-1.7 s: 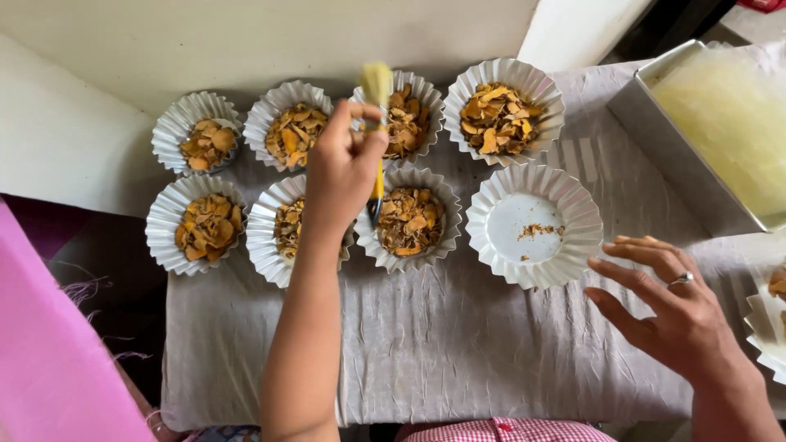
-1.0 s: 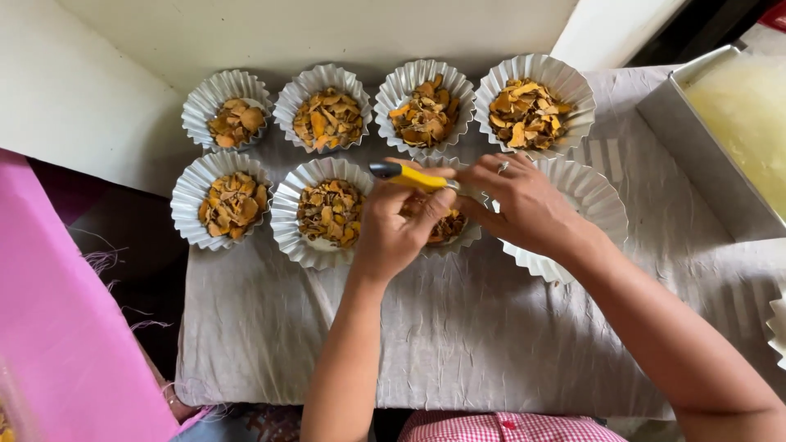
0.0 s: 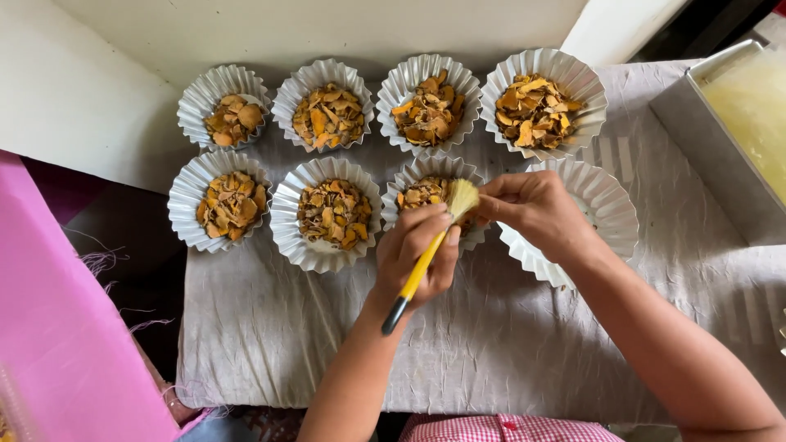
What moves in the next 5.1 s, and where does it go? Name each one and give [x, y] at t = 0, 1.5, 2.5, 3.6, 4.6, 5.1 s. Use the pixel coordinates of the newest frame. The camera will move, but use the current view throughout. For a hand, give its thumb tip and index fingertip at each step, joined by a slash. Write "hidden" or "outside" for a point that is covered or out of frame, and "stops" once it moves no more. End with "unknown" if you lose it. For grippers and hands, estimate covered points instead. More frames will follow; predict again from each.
yellow-handled brush: [429, 254] [376, 220] [346, 214] [340, 219] [369, 222] [358, 225]
left hand: [458, 231]/[451, 220] [404, 205]/[399, 193] [377, 195]/[367, 183] [369, 196]/[358, 185] [398, 207]/[387, 193] [388, 202]/[377, 191]
right hand: [473, 203]/[468, 205] [456, 185]/[461, 179] [423, 218]/[425, 211] [418, 242]/[419, 230] [513, 222]/[512, 192] [435, 224]/[443, 215]

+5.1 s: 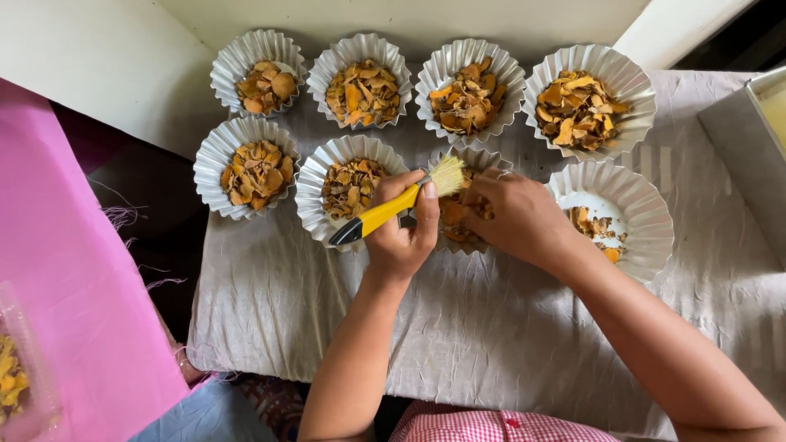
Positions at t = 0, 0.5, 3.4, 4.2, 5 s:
right hand: [465, 214]/[473, 206] [546, 213]/[551, 215] [704, 168]/[702, 141] [487, 187]/[483, 182] [613, 236]/[609, 222]

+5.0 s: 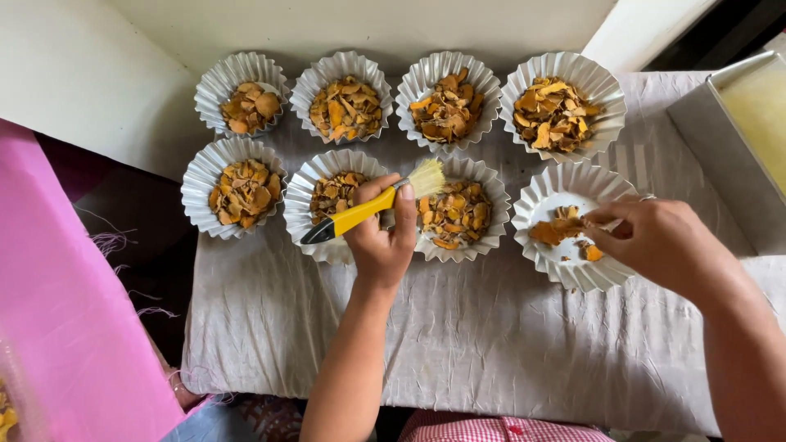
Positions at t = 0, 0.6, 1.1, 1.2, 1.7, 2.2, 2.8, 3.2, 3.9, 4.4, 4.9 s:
yellow-handled brush: [373, 205] [379, 205] [391, 220] [398, 212] [378, 216] [378, 214] [379, 215] [398, 217] [371, 211] [373, 211] [389, 218]
bunch of dried orange slices: [456, 212] [447, 219] [479, 193] [481, 194] [556, 191] [578, 230] stops
left hand: [407, 194]/[399, 184] [409, 189]/[398, 175] [428, 204]/[421, 189] [425, 202]/[421, 189] [416, 207]/[409, 195] [412, 195]/[405, 184] [415, 200]/[408, 187] [430, 204]/[426, 191] [403, 194]/[394, 183] [406, 192]/[398, 181] [431, 205]/[426, 192]
right hand: [592, 232]/[587, 219] [463, 220]/[460, 207] [475, 200]/[473, 196] [480, 199]/[477, 197] [565, 206]/[556, 199] [459, 227]/[456, 207] [467, 206]/[459, 197] [483, 201]/[479, 190] [481, 236]/[476, 227] [466, 217]/[462, 203] [480, 187]/[477, 182]

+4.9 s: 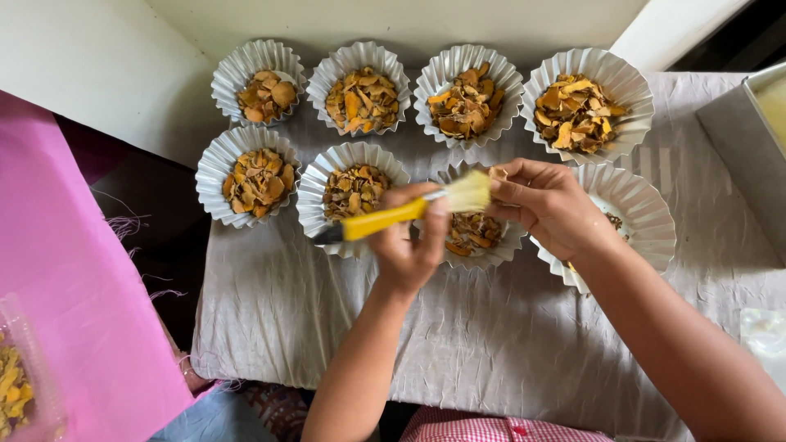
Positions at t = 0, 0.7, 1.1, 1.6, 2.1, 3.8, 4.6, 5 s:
yellow-handled brush: [403, 214] [379, 203] [386, 203] [385, 199] [376, 197] [391, 205] stops
left hand: [446, 201]/[442, 189] [415, 194]/[407, 181] [420, 188]/[413, 177] [422, 192]/[416, 181] [411, 191]/[405, 180] [426, 194]/[417, 184] [422, 191]/[413, 181] [421, 184]/[414, 175]
right hand: [496, 184]/[493, 179] [531, 226]/[531, 199] [466, 224]/[465, 217] [488, 185]/[481, 181] [590, 215]/[577, 199] outside [667, 154]/[697, 110] [485, 199]/[484, 195]

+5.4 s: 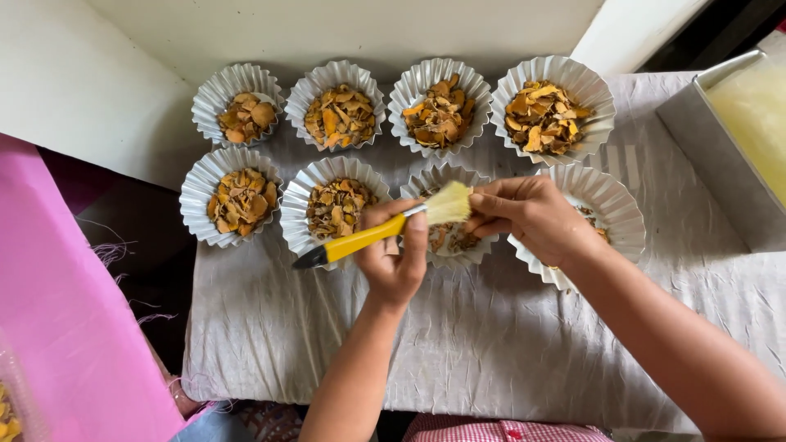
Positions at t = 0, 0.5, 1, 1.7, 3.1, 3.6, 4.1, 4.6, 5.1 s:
yellow-handled brush: [383, 230] [371, 211] [355, 212] [388, 217] [430, 206] [397, 206] [363, 197] [368, 199] [358, 201]
left hand: [421, 218]/[418, 205] [405, 201]/[397, 190] [385, 192]/[376, 184] [417, 202]/[412, 193] [459, 205]/[453, 199] [431, 210]/[427, 200] [393, 187]/[386, 176] [400, 189]/[393, 178] [394, 195]/[393, 188]
right hand: [474, 201]/[468, 203] [569, 234]/[579, 233] [426, 230]/[429, 219] [485, 198]/[477, 187] [511, 250]/[504, 242] [507, 241]/[501, 227] [430, 231]/[437, 206] [439, 222]/[447, 215] [469, 194]/[458, 189]

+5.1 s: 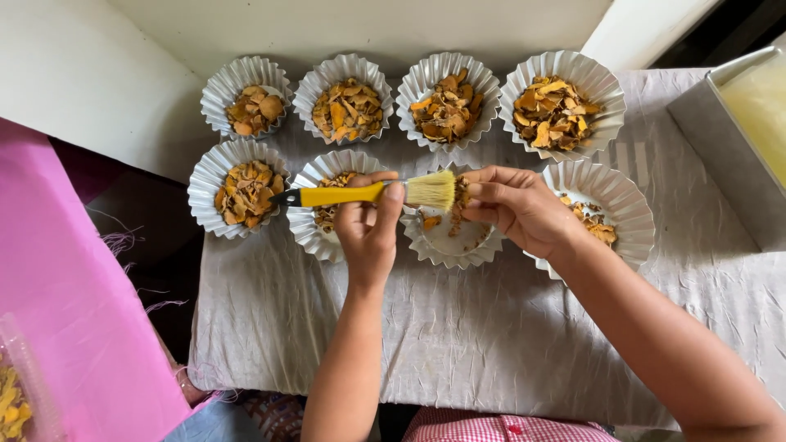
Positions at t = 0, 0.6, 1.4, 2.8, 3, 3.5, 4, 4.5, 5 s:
yellow-handled brush: [364, 194] [362, 191] [369, 183] [356, 184] [357, 184] [359, 185] [376, 199] [388, 195] [448, 211]
left hand: [399, 188]/[399, 182] [395, 186]/[395, 179] [398, 176]/[398, 171] [384, 175]/[382, 168] [384, 174]/[383, 169] [387, 175]/[385, 169] [412, 195]/[413, 182] [422, 199]/[425, 194] [480, 224]/[472, 214]
right hand: [474, 188]/[463, 184] [576, 242]/[577, 222] [450, 231]/[448, 204] [467, 230]/[457, 224] [451, 242]/[454, 215] [454, 228]/[454, 226] [486, 194]/[478, 190] [571, 224]/[566, 210] [574, 216]/[560, 200]

